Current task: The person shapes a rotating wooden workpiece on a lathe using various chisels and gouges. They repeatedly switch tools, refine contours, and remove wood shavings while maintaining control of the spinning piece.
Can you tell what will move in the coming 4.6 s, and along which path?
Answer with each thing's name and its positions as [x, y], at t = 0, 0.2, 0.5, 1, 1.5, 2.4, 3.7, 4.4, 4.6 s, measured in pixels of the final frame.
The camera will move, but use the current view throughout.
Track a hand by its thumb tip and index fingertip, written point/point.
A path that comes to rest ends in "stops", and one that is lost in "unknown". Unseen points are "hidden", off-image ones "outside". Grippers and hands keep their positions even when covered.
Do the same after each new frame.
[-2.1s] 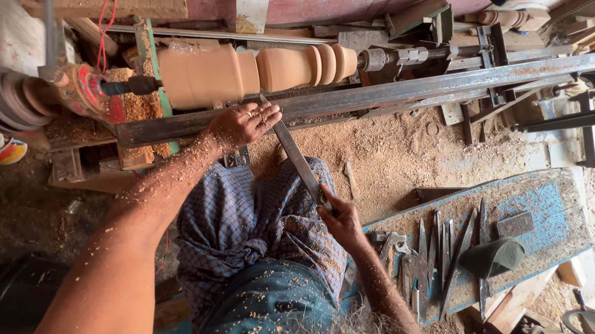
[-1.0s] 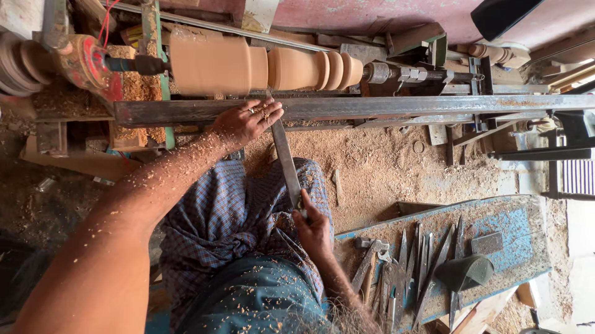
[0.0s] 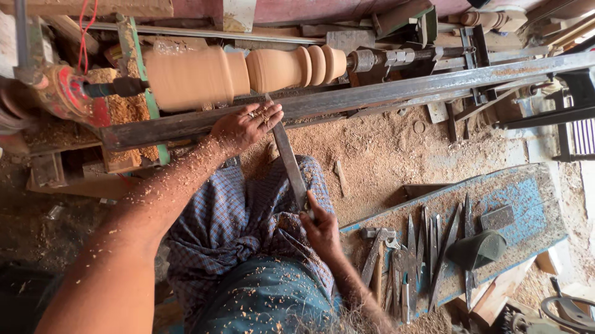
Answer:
wide flat steel chisel: [288, 160] [297, 158] [299, 162] [357, 237] [346, 264] stops
small chisel with teal band: [405, 286] [405, 286] [405, 286] [405, 286] [405, 286] [291, 118] [292, 124] [281, 131] [278, 133]
left hand: [262, 123]/[282, 113] [262, 124]/[282, 116] [263, 132]/[282, 123] [273, 163]/[273, 156] [260, 169]/[265, 159] [278, 143]/[294, 124] [279, 131]/[283, 118] [270, 134]/[273, 121] [262, 134]/[270, 121]
right hand: [302, 217]/[309, 195] [319, 209]/[320, 189] [326, 215]/[327, 195] [351, 278]/[363, 266] [376, 285]/[382, 287] [308, 157]/[310, 134] [294, 151]/[291, 134] [263, 143]/[270, 123] [258, 146]/[263, 128]

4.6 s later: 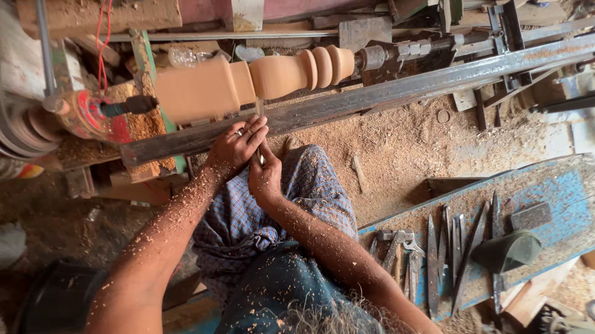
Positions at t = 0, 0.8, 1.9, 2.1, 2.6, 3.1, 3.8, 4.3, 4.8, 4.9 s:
small chisel with teal band: [260, 144] [275, 136] [274, 146] [276, 144] [277, 130] [285, 140] [284, 131] [277, 136] [268, 138] [267, 140]
left hand: [257, 140]/[264, 127] [255, 139]/[265, 118] [254, 137]/[263, 121] [254, 135]/[263, 118] [251, 133]/[260, 113] [274, 134]/[287, 114] [280, 130]/[288, 118] [278, 130]/[284, 115] [279, 131]/[280, 114] [277, 131]/[279, 114]
right hand: [253, 153]/[259, 134] [275, 151]/[274, 132] [269, 160]/[269, 135] [276, 155]/[271, 130] [285, 135]/[272, 119] [293, 151]/[292, 133] [299, 145]/[297, 132] [288, 148]/[288, 135] [278, 150]/[279, 135] [273, 148]/[275, 133]

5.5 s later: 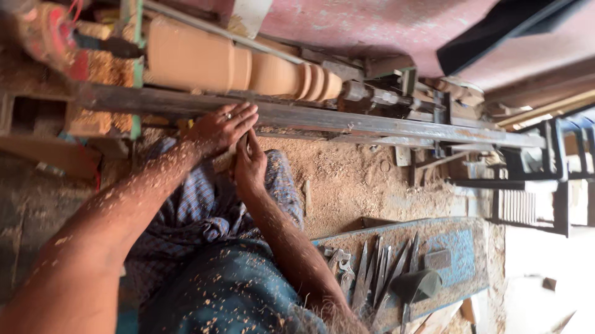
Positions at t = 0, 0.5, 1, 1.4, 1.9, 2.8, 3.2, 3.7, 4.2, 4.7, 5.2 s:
small chisel with teal band: [247, 139] [248, 138] [243, 140] [243, 143] [244, 144] [243, 150] [248, 145] [254, 141] [260, 136] [241, 150] [242, 151]
left hand: [247, 128]/[257, 117] [244, 129]/[259, 117] [240, 128]/[258, 115] [240, 129]/[257, 115] [239, 129]/[257, 115] [238, 136]/[259, 122] [235, 134]/[258, 121] [229, 132]/[257, 120] [235, 135]/[260, 121] [243, 139]/[260, 125] [241, 138]/[260, 124]
right hand: [242, 143]/[251, 129] [240, 149]/[251, 131] [233, 147]/[247, 129] [234, 148]/[247, 131] [235, 148]/[247, 131] [234, 154]/[246, 138] [240, 156]/[251, 137] [255, 158]/[255, 140] [264, 154]/[262, 138] [230, 159]/[245, 142] [231, 160]/[245, 143]

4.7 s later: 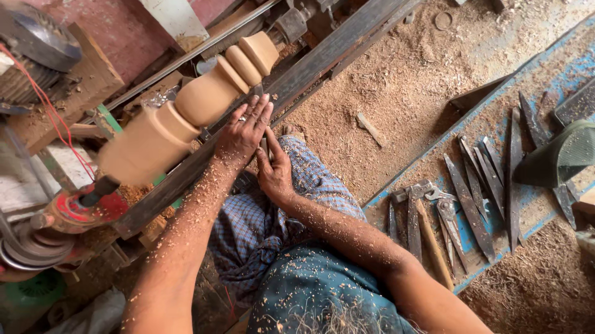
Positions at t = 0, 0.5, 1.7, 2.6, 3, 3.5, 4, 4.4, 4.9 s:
small chisel with teal band: [265, 136] [267, 137] [281, 101] [279, 122] [278, 120] [311, 82] [312, 89] [308, 101] [289, 115]
left hand: [261, 124]/[269, 101] [261, 124]/[268, 100] [256, 116]/[270, 93] [269, 104]/[267, 93] [274, 104]/[272, 94] [286, 94]/[300, 75] [294, 95]/[294, 77] [295, 92]/[291, 83] [293, 98]/[295, 84]
right hand: [258, 150]/[265, 126] [261, 150]/[268, 126] [303, 121]/[288, 100] [278, 137]/[280, 113] [279, 144]/[283, 115] [332, 94]/[324, 78] [331, 104]/[327, 87] [318, 116]/[318, 98] [277, 133]/[287, 107]

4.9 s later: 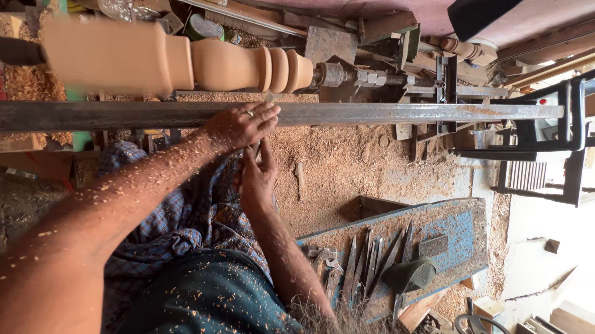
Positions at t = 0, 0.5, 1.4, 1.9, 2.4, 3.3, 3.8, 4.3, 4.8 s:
small chisel with teal band: [259, 139] [272, 130] [254, 151] [268, 144] [272, 138] [334, 221] [364, 265] [366, 261] [360, 259]
left hand: [266, 127]/[274, 116] [261, 125]/[274, 115] [237, 144]/[256, 131] [243, 144]/[264, 129] [241, 140]/[265, 125] [291, 125]/[290, 116] [215, 155]/[218, 140] [213, 167]/[220, 149] [197, 165]/[202, 154]
right hand: [246, 150]/[261, 132] [263, 158]/[284, 134] [251, 173]/[256, 151] [273, 166]/[274, 145] [281, 159]/[278, 139] [324, 239]/[337, 229] [351, 277]/[351, 275] [296, 273]/[303, 270] [346, 267]/[346, 270]

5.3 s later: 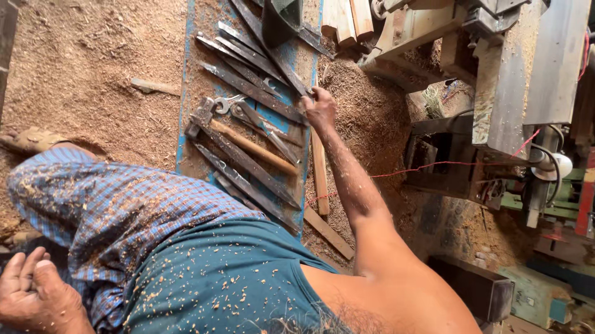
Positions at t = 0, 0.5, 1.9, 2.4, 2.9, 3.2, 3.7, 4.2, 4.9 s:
long dark pointed chisel: [274, 54] [287, 38] [243, 34] [239, 56] stops
narrow dark steel gouge: [244, 40] [244, 40] [244, 40] [219, 53] outside outside outside outside outside
left hand: [50, 276]/[31, 260] [50, 261]/[35, 257] [85, 239]/[60, 226] [79, 223]/[19, 212] outside outside outside outside outside
right hand: [309, 98]/[312, 94] [330, 77]/[328, 77] [269, 58]/[282, 47] [237, 61]/[231, 64] [41, 176]/[38, 170] [45, 189]/outside outside [1, 186]/outside [2, 178]/outside

